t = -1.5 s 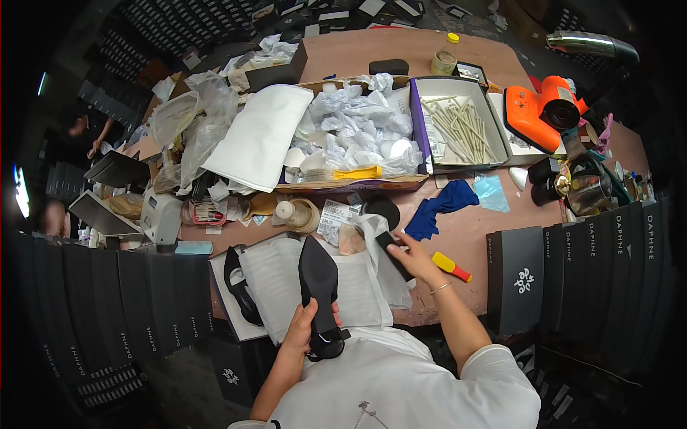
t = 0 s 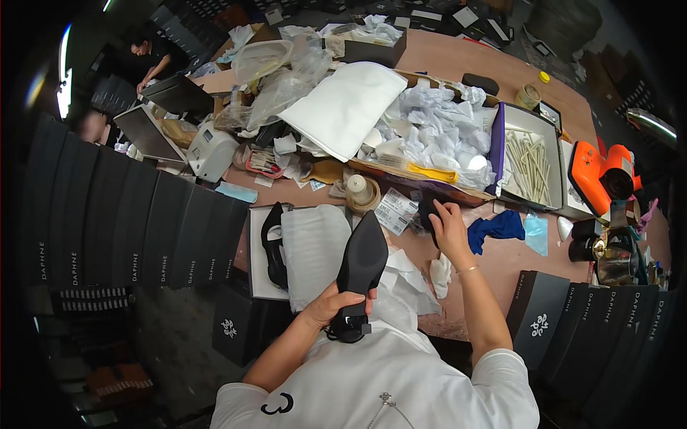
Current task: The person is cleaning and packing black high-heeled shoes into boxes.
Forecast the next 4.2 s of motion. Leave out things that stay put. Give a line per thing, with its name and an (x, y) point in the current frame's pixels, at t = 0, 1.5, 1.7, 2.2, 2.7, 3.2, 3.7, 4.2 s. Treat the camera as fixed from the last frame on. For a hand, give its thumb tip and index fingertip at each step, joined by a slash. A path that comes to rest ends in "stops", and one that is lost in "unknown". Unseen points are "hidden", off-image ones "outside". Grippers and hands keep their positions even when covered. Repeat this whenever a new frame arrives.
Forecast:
black high-heeled shoe: (360, 273) (321, 265) (321, 262) (331, 262) stops
black high-heeled shoe: (275, 247) (275, 247) (275, 247) (276, 239) (268, 243) (311, 294) (294, 290) (311, 310)
black oval sponge: (429, 212) hidden (370, 297) (434, 288) (413, 278) (385, 265) (351, 249) hidden
left hand: (359, 296)/(373, 284) (291, 252)/(329, 269) (290, 249)/(330, 263) (294, 249)/(283, 235) (260, 248)/(261, 241) (310, 311)/(326, 334) (301, 292)/(330, 310) (284, 293)/(317, 290)
right hand: (427, 224)/(430, 209) (340, 339)/(323, 324) (362, 326)/(350, 309) (429, 297)/(436, 281) (444, 219)/(445, 208) (341, 287)/(326, 271) (344, 269)/(338, 245) (318, 339)/(298, 327)

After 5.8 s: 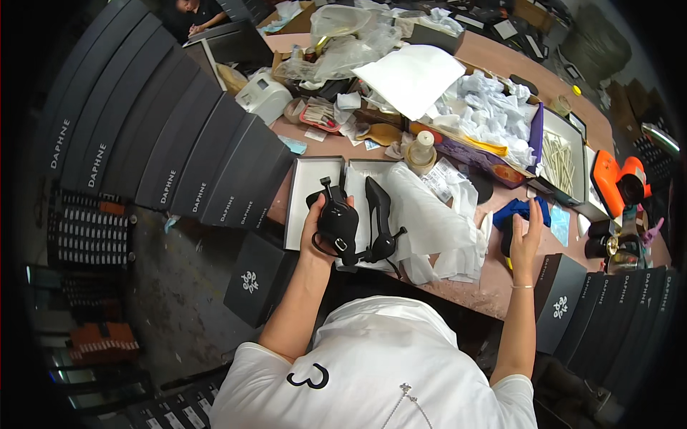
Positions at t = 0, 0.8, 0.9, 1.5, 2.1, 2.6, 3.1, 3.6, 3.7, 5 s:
black high-heeled shoe: (337, 224) (276, 205) (278, 203) (294, 205) (330, 188) (279, 220) (341, 198) (344, 186) (343, 188) (288, 215)
yellow brush with red handle: (515, 265) (515, 265) (515, 265) (515, 265) (515, 265) (515, 265) (515, 265) (496, 269) (469, 261) hidden
left hand: (319, 194)/(339, 195) (307, 217)/(315, 216) (306, 216)/(313, 216) (304, 231)/(313, 218) (308, 220)/(329, 204) (320, 215)/(341, 230) (367, 210)/(377, 217) (355, 198)/(365, 200) (353, 196)/(364, 198) (302, 187)/(312, 186)
right hand: (512, 221)/(526, 203) (322, 249)/(325, 240) (322, 254)/(324, 247) (361, 246)/(368, 226) (320, 241)/(341, 218) (322, 255)/(314, 218) (514, 275)/(527, 258) (489, 286)/(497, 269) (467, 280)/(476, 259) (306, 244)/(303, 234)

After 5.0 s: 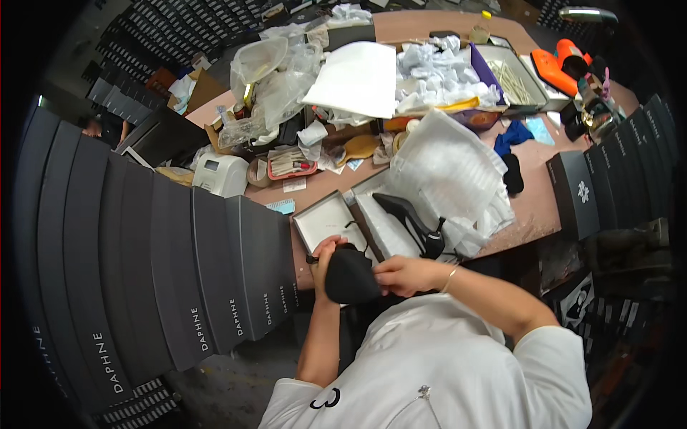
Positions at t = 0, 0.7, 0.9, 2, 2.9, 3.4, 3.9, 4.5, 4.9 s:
black high-heeled shoe: (410, 222) (410, 222) (410, 222) (410, 222) (397, 230) (381, 304) (372, 261) (356, 270) (400, 242)
black high-heeled shoe: (350, 275) (336, 286) (364, 290) (346, 285) (336, 217) stops
yellow brush with red handle: hidden (399, 234) (375, 258) (365, 277) (432, 199) (393, 255) (432, 255) (404, 287) (535, 174)
left hand: (327, 241)/(334, 234) (328, 246)/(349, 244) (330, 241)/(359, 238) (315, 241)/(342, 240) (396, 259)/(431, 269) (395, 262)/(422, 265) (377, 245)/(388, 248) (360, 231)/(384, 239) (439, 213)/(444, 240)
right hand: (375, 290)/(362, 283) (403, 257)/(397, 234) (386, 268)/(376, 256) (382, 285)/(373, 269) (430, 234)/(416, 199) (410, 273)/(394, 251) (441, 277)/(434, 248) (420, 301)/(405, 280) (527, 181)/(536, 167)

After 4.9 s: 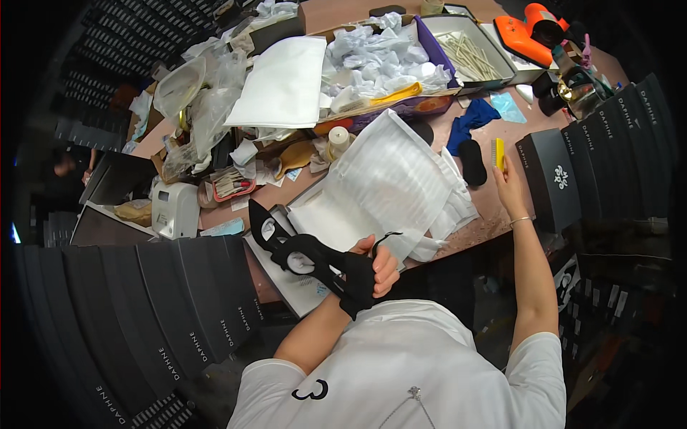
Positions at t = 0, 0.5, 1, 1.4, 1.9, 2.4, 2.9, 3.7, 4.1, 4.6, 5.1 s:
black high-heeled shoe: (327, 270) (341, 260) (380, 268) (384, 229) (377, 249) (363, 292) (348, 282) (349, 289) (357, 258) (357, 267) (350, 269)
yellow brush with red handle: (499, 159) (488, 168) (488, 168) (488, 168) (495, 170) (383, 278) (476, 182) (493, 161) stops
left hand: (368, 234)/(370, 268) (377, 257)/(397, 280) (381, 299)/(380, 247) (387, 262)/(402, 247) (367, 250)/(395, 252) (352, 316)/(353, 306) (342, 310)/(344, 291) (363, 291)/(360, 264) (369, 296)/(368, 273) (372, 293)/(373, 274) (342, 282)/(339, 261)
right hand: (489, 169)/(500, 151) (381, 285)/(378, 254) (375, 280)/(385, 257) (490, 176)/(501, 169) (491, 182)/(493, 168) (394, 324)/(376, 302) (480, 200)/(483, 181) (343, 318)/(345, 279) (369, 298)/(371, 273) (377, 300)/(380, 277) (367, 279)/(362, 260)

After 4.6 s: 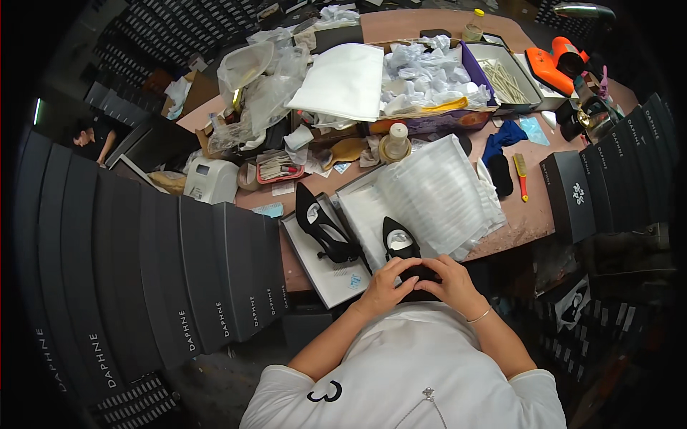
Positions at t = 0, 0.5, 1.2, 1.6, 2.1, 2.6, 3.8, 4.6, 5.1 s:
black high-heeled shoe: (404, 252) (399, 251) (433, 241) (459, 240) (479, 247) (502, 261) (509, 240) (563, 250) (559, 250)
white fabric shoe bag: (489, 214) (489, 214) (489, 214) (489, 214) (489, 214) (489, 214) (489, 214) (489, 214) (475, 207)
left hand: (415, 279)/(418, 260) (390, 264)/(389, 243) (364, 244)/(366, 231) (440, 254)/(430, 228) (480, 222)/(474, 211) (506, 242)/(497, 232) (492, 225)/(497, 226) (481, 202)/(481, 188) (473, 222)/(466, 211)
right hand: (418, 287)/(423, 264) (415, 262)/(411, 244) (443, 305)/(449, 267) (455, 308)/(467, 275) (523, 245)/(525, 214) (522, 189)/(522, 175) (532, 281)/(532, 238) (573, 274)/(566, 256) (582, 272)/(565, 255)

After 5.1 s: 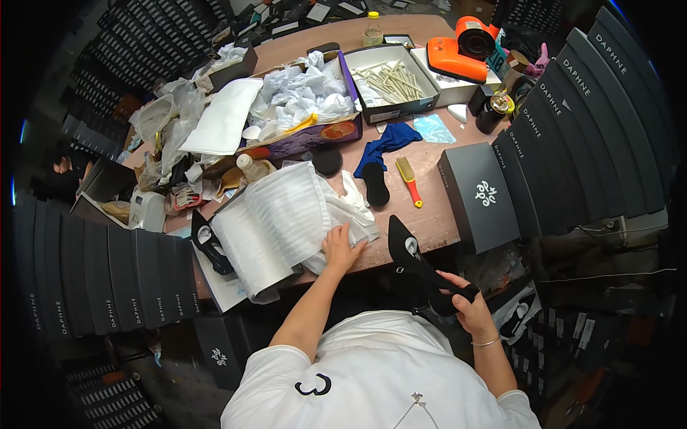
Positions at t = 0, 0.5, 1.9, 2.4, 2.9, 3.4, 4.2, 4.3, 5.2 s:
black high-heeled shoe: (423, 268) (400, 272) hidden hidden hidden hidden hidden hidden hidden
black high-heeled shoe: (210, 245) (210, 245) (210, 245) (210, 245) (210, 245) (210, 245) (210, 245) (210, 245) (214, 281)
white fabric shoe bag: (352, 221) (365, 219) (434, 226) (425, 195) stops
white fabric shoe bag: (317, 263) (317, 263) (317, 263) (321, 264) (288, 307) (224, 278) (211, 320) (202, 323) (208, 328)
left hand: (357, 236)/(347, 225) (361, 222)/(362, 217) (448, 302)/(454, 285) (309, 284)/(308, 280) (288, 330)/(274, 281) (204, 266)/(217, 259) (190, 328)/(189, 314) (182, 332)/(179, 316) (203, 302)/(209, 287)
right hand: (454, 296)/(441, 273) (437, 279)/(420, 265) (443, 242)/(434, 225) (329, 264)/(333, 253) (289, 284)/(290, 290) (240, 331)/(221, 284) (220, 284)/(223, 274) (236, 274)/(233, 260) (215, 310)/(201, 276)

